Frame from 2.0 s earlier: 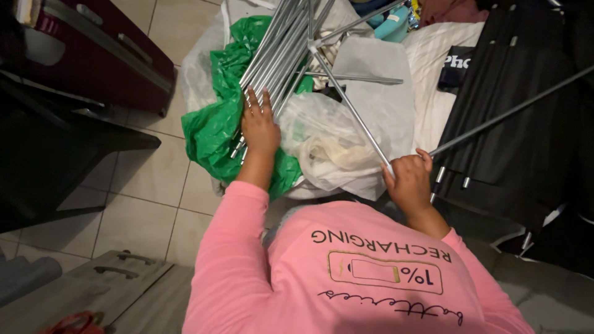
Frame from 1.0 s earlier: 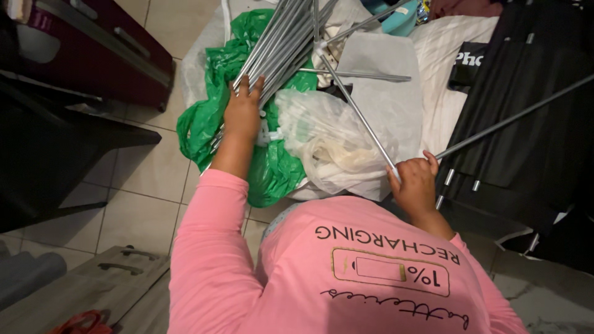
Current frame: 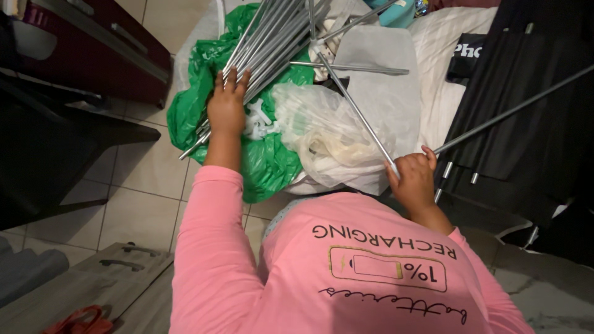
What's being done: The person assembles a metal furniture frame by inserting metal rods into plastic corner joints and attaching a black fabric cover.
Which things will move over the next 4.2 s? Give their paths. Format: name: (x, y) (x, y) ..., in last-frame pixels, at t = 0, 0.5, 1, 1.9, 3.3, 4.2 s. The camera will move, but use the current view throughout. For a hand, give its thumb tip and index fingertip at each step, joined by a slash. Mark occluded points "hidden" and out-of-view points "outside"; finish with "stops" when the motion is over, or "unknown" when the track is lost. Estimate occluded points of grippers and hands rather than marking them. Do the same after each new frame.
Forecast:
metal rod frame with white joints: (520, 107) (528, 98) (531, 97) (518, 103) (541, 99) (554, 92)
white plastic corner joint: hidden hidden hidden hidden (270, 115) (370, 138)
left hand: (234, 95)/(247, 69) (241, 99)/(250, 74) (262, 112)/(261, 112) (253, 116)/(253, 113) (267, 118)/(265, 108) (368, 145)/(367, 124)
right hand: (386, 165)/(396, 168) (385, 166)/(396, 169) (384, 167)/(395, 170) (384, 164)/(394, 165) (383, 163)/(394, 166) (385, 154)/(396, 155)

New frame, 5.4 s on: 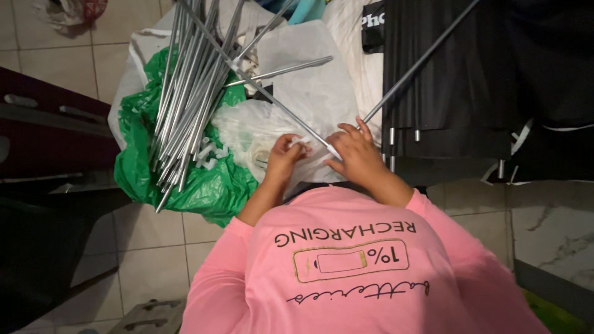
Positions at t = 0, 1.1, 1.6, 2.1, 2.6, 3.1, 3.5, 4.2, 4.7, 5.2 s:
metal rod frame with white joints: (429, 51) (431, 44) (427, 45) (433, 41) (429, 48) (410, 42) (417, 42) (420, 41) (426, 49) (429, 58)
white plastic corner joint: (334, 153) (325, 154) (328, 155) (323, 146) (313, 146) (308, 149) (318, 157) (321, 150) (328, 161) (330, 166)
white plastic corner joint: (301, 143) hidden hidden hidden hidden hidden hidden (274, 147) stops
left hand: (300, 143)/(300, 138) (285, 112)/(299, 128) (275, 138)/(271, 128) (283, 118)/(297, 117) (270, 93)/(282, 105) (246, 72)/(258, 89) (276, 107)/(279, 109) (337, 159)/(320, 142) (345, 168)/(330, 155) (341, 154)/(339, 171)
right hand: (329, 164)/(329, 140) (316, 156)/(331, 152) (317, 153)/(331, 151) (312, 147)/(327, 143) (310, 150)/(320, 144) (305, 154)/(315, 146) (324, 159)/(321, 152) (331, 151)/(333, 144) (329, 149)/(338, 143) (328, 150)/(346, 150)

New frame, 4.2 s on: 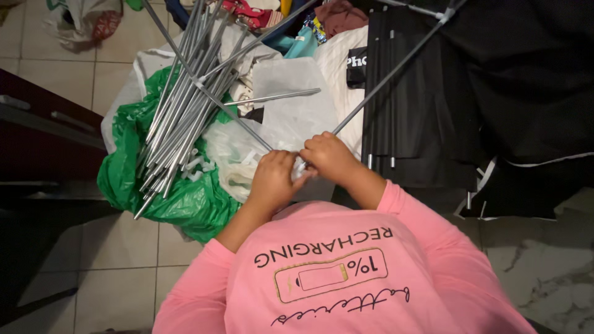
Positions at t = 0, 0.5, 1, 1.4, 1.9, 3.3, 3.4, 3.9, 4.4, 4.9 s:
metal rod frame with white joints: (388, 76) (393, 83) (394, 91) (393, 95) (398, 97) (388, 101) (385, 103) stops
white plastic corner joint: (297, 165) (304, 178) (305, 185) (311, 194) (297, 186) (202, 184) (200, 192) (193, 195) stops
white plastic corner joint: (253, 156) (253, 156) (253, 156) (253, 156) (253, 156) (253, 156) hidden hidden hidden (241, 166)
left hand: (311, 173)/(297, 156) (318, 182)/(305, 169) (315, 169)/(313, 186) (322, 183)/(308, 185) (310, 171)/(310, 194) (211, 183)/(199, 175) (206, 190)/(200, 184) (211, 191)/(201, 184) (263, 162)/(258, 158) (239, 172)/(237, 159)
right hand: (307, 167)/(309, 160) (305, 165)/(314, 160) (303, 165)/(320, 166) (306, 175)/(322, 171) (302, 170)/(316, 171) (304, 176)/(320, 174) (303, 176)/(320, 174) (301, 178)/(315, 176) (301, 181)/(307, 172) (300, 196)/(294, 166)

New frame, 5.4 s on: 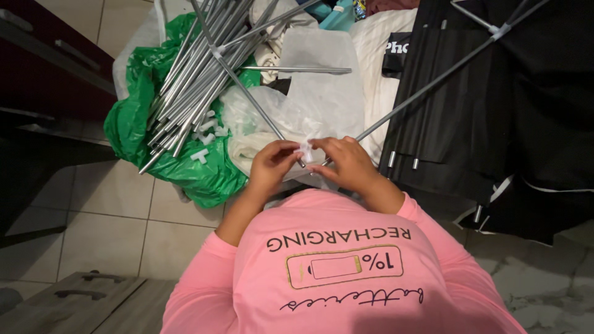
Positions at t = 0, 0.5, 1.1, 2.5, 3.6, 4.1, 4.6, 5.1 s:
white plastic corner joint: (305, 149) (298, 168) (299, 169) (298, 169) (303, 170) (304, 170) (296, 167) (301, 170)
left hand: (299, 157)/(297, 146) (292, 176)/(300, 161) (297, 177)/(296, 163) (295, 177)/(298, 166) (301, 179)/(297, 157) (303, 180)/(298, 159) (294, 177)/(288, 157) (300, 179)/(296, 159)
right hand: (309, 172)/(309, 142) (324, 166)/(321, 154) stops

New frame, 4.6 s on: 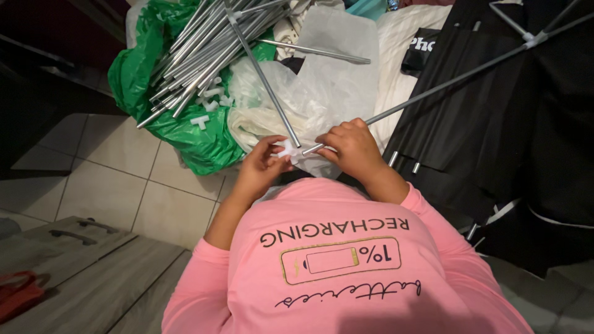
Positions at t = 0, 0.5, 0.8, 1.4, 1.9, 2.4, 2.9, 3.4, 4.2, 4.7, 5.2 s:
metal rod frame with white joints: (438, 88) (436, 87) (435, 88) (431, 85) (422, 82) (417, 78) (416, 78) (414, 79) (424, 79) (435, 83) (435, 83)
white plastic corner joint: (290, 151) (295, 154) (261, 141) (251, 119) (245, 104) hidden hidden hidden hidden hidden hidden
white plastic corner joint: hidden hidden hidden hidden hidden hidden hidden (215, 96) (265, 124) (282, 139) (288, 150)
left hand: (287, 160)/(284, 140) (292, 164)/(292, 143) (257, 155)/(250, 129) (231, 106)/(228, 85) (241, 116)/(238, 103) (217, 97)/(213, 87) (222, 102)/(215, 84) (218, 97)/(212, 89) (261, 129)/(268, 115) (275, 141)/(285, 134) (279, 155)/(281, 143)

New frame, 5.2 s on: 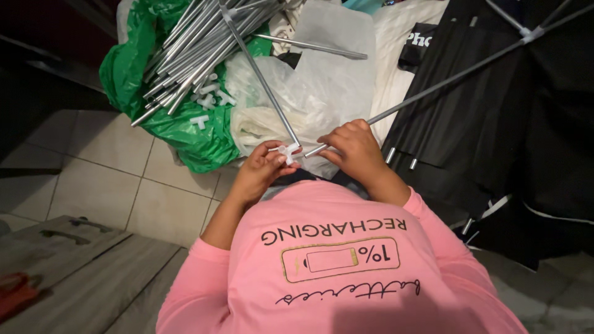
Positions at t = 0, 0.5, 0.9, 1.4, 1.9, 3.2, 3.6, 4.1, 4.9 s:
metal rod frame with white joints: (436, 86) (441, 85) (446, 88) (452, 92) (458, 89) (466, 91) (465, 91) (460, 89) (452, 87)
white plastic corner joint: (289, 152) (297, 162) (298, 160) (305, 162) (312, 160) (328, 160) (329, 163) (333, 165) (334, 161)
left hand: (280, 157)/(282, 145) (291, 168)/(296, 154) (294, 166)/(301, 151) (299, 170)/(306, 153) (317, 167)/(312, 170) (338, 157)/(325, 158) (340, 159)/(333, 166) (303, 130)/(313, 132) (315, 130)/(317, 127)
right hand: (319, 157)/(321, 142) (317, 154)/(321, 142) (321, 155)/(324, 145) (324, 158)/(331, 150) (330, 158)/(338, 149) (346, 160)/(361, 148) (344, 163)/(356, 152) (340, 169)/(337, 157) (340, 162)/(340, 153)

